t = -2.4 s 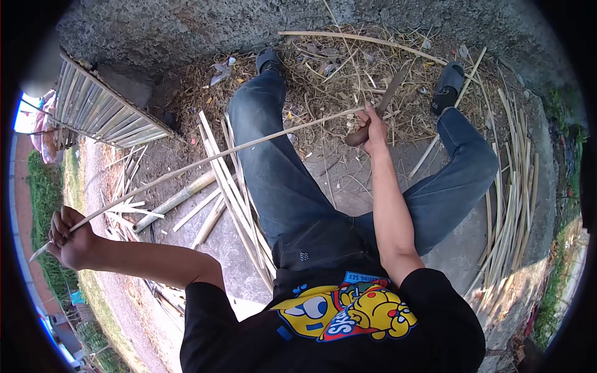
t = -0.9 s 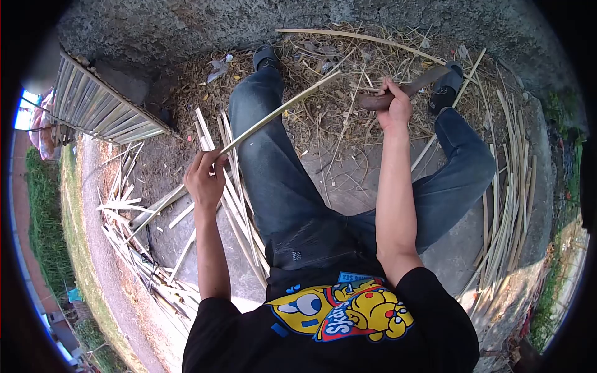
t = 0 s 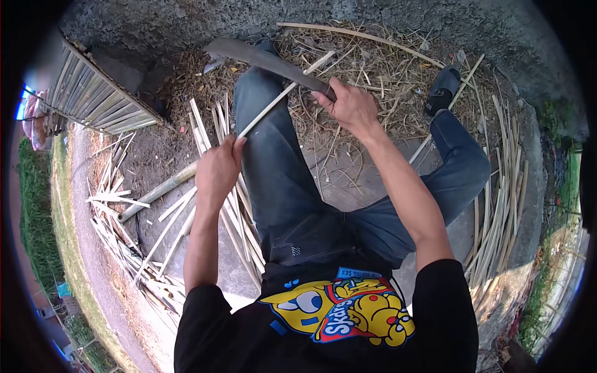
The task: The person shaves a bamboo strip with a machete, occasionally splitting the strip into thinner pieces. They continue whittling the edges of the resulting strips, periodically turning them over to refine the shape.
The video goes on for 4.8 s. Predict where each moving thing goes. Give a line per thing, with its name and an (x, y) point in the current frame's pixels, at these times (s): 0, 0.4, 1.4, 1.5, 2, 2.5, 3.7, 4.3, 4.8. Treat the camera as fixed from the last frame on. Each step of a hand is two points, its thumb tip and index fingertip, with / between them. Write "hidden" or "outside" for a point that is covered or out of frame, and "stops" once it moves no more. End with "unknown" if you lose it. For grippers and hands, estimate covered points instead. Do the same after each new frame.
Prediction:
machete with wooden handle: (278, 65) (411, 69) (412, 45) (446, 52) (320, 50) (333, 33) (295, 38) (266, 81) (408, 45)
long thin whittled bamboo strip: (239, 138) (215, 155) (208, 184) (203, 190) (237, 141) (227, 159) (228, 166) (238, 155) (221, 178)
left hand: (236, 140)/(227, 152) (212, 157)/(210, 170) (201, 189)/(198, 204) (196, 197)/(194, 212) (240, 140)/(232, 152) (229, 161)/(215, 178) (229, 171)/(219, 191) (234, 157)/(227, 178) (224, 183)/(221, 199)
right hand: (334, 80)/(349, 87) (409, 69)/(406, 82) (401, 42)/(408, 58) (436, 46)/(437, 64) (347, 90)/(360, 99) (358, 63)/(369, 68) (341, 63)/(355, 64) (310, 112)/(328, 110) (405, 49)/(407, 66)

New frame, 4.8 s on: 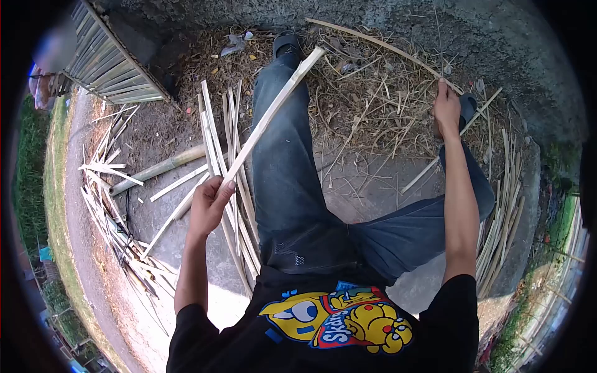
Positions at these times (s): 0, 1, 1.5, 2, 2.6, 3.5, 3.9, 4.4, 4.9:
machete with wooden handle: (440, 70) (448, 71) (420, 78) (303, 77) (459, 79) (414, 68) (438, 83) (383, 63) (334, 62)
long thin whittled bamboo strip: (231, 173) (218, 185) (238, 159) (248, 165) (219, 150) (258, 56) (326, 118) (318, 121) (294, 133)
left hand: (234, 179)/(228, 196) (210, 199)/(197, 214) (242, 163)/(226, 177) (242, 173)/(226, 185) (207, 164)/(190, 183) (210, 67)/(227, 45) (325, 172)/(338, 166) (275, 155)/(271, 171) (265, 166)/(269, 186)
right hand: (438, 74)/(434, 91) (443, 68)/(441, 85) (419, 94)/(411, 109) (360, 98)/(376, 98) (461, 97)/(448, 110) (356, 105)/(357, 102) (393, 85)/(405, 85) (363, 93)/(375, 97) (348, 101)/(368, 108)

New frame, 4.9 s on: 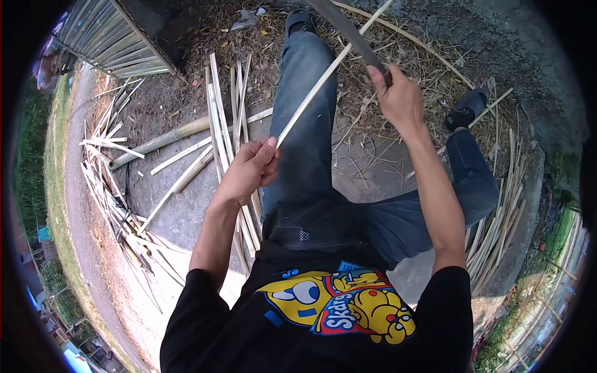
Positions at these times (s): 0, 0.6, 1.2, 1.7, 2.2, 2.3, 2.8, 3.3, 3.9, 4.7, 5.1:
machete with wooden handle: (353, 35) (267, 92) (270, 110) (278, 111) (294, 129) (376, 34) (485, 53) (318, 63) (334, 43) (441, 49) (261, 131)
long thin whittled bamboo strip: (308, 101) (314, 92) (320, 106) (342, 82) (382, 64) (373, 75) (392, 129) (360, 78) (348, 80) (308, 64) (326, 71)
left hand: (276, 132)/(278, 153) (283, 132)/(287, 152) (276, 165)/(279, 186) (286, 166)/(290, 184) (285, 178)/(287, 197) (277, 185)/(278, 204) (255, 213)/(250, 227) (311, 125)/(303, 128) (286, 127)/(276, 127) (234, 144)/(232, 149) (269, 146)/(276, 154)
right hand: (365, 74)/(383, 84) (322, 131)/(346, 113) (323, 156)/(349, 140) (336, 147)/(362, 138) (365, 135)/(386, 121) (402, 85)/(419, 90) (483, 66)/(483, 82) (369, 116)/(388, 119) (404, 88)/(419, 83) (451, 93)/(439, 100) (317, 150)/(339, 133)

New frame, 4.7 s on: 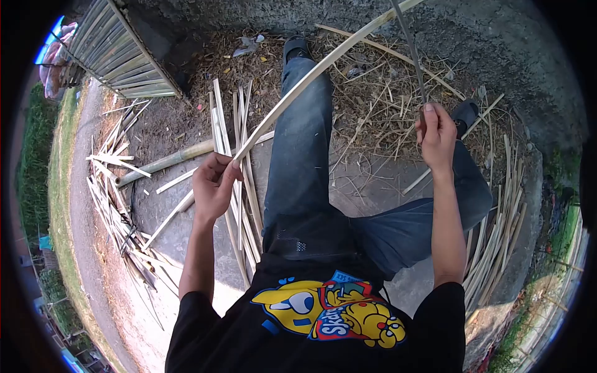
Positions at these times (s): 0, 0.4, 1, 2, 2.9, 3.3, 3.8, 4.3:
machete with wooden handle: (416, 63) (259, 148) (262, 154) (423, 36) (404, 70) (390, 76) (405, 87) (275, 104)
long thin whittled bamboo strip: (298, 89) (314, 94) (340, 93) (307, 105) (332, 109) (319, 107) (308, 113) (299, 119)
left hand: (235, 160)/(234, 165) (267, 162)/(272, 169) (264, 178)/(272, 188) (214, 225)/(221, 235) (225, 178)/(225, 187) (287, 137)/(268, 145) (277, 145)/(261, 156) (275, 144)/(264, 159)
right hand: (428, 103)/(419, 111) (308, 164)/(328, 149) (322, 158)/(341, 143) (426, 62)/(435, 79) (377, 74)/(378, 79) (397, 76)/(375, 86) (397, 92)/(380, 101) (313, 134)/(335, 129)

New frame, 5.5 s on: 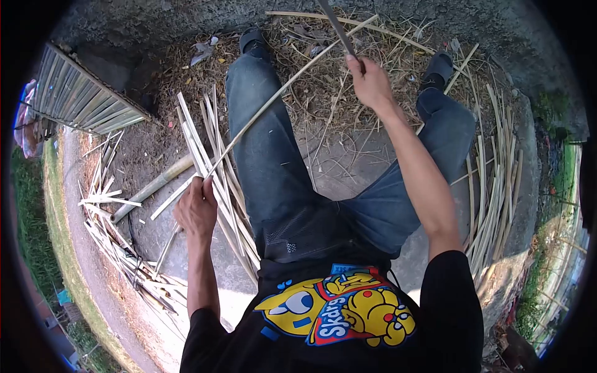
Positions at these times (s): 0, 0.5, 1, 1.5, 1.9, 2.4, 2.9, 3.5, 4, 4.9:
machete with wooden handle: (340, 34) (422, 37) (227, 127) (249, 84) (242, 97) (383, 30) (259, 71) (294, 43) (247, 88) (382, 39)
long thin whittled bamboo strip: (257, 116) (243, 112) (268, 108) (259, 124) (260, 125) (269, 119) (265, 125) (265, 128) (273, 123) (269, 128)
left hand: (208, 175)/(200, 190) (191, 195)/(191, 210) (237, 157)/(229, 183) (233, 178)/(226, 204) (225, 205)/(218, 228) (225, 204)/(221, 227) (229, 194)/(224, 219) (222, 198)/(213, 222) (228, 192)/(218, 217) (214, 210)/(205, 230)
right hand: (347, 54)/(356, 72) (413, 44)/(404, 58) (277, 130)/(297, 119) (297, 104)/(311, 91) (292, 106)/(306, 96) (382, 36)/(374, 47) (305, 98)/(323, 91) (330, 68)/(342, 64) (302, 104)/(315, 93) (383, 42)/(377, 61)

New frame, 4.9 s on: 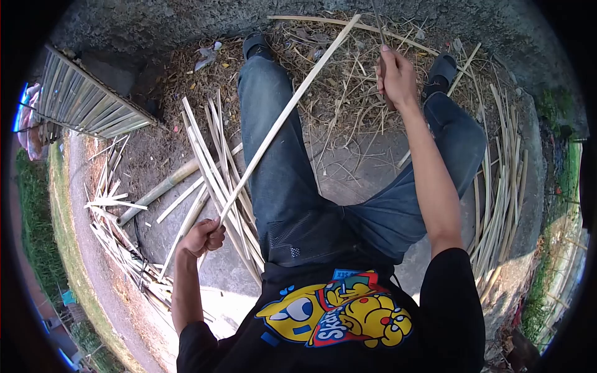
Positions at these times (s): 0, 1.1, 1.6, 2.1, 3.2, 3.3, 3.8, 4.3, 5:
machete with wooden handle: (382, 42) (504, 64) (466, 199) (455, 186) (356, 34) (353, 33) (352, 33) (359, 28) (358, 27)
long thin whittled bamboo strip: (272, 132) (205, 177) (229, 174) (229, 174) hidden hidden hidden hidden hidden
left hand: (218, 214)/(210, 234) (214, 200)/(211, 204) (339, 372)/(413, 346) (466, 232)/(466, 248) (335, 86)/(333, 82) (334, 86)/(333, 82) (298, 14)/(324, 27) (288, 29)/(315, 45) (337, 197)/(338, 188)
right hand: (383, 45)/(378, 64) (491, 58)/(486, 62) (448, 192)/(448, 195) (430, 191)/(427, 195) (381, 52)/(378, 43) (380, 53)/(378, 43) (381, 46)/(376, 38) (386, 44)/(386, 37) (389, 44)/(389, 40)

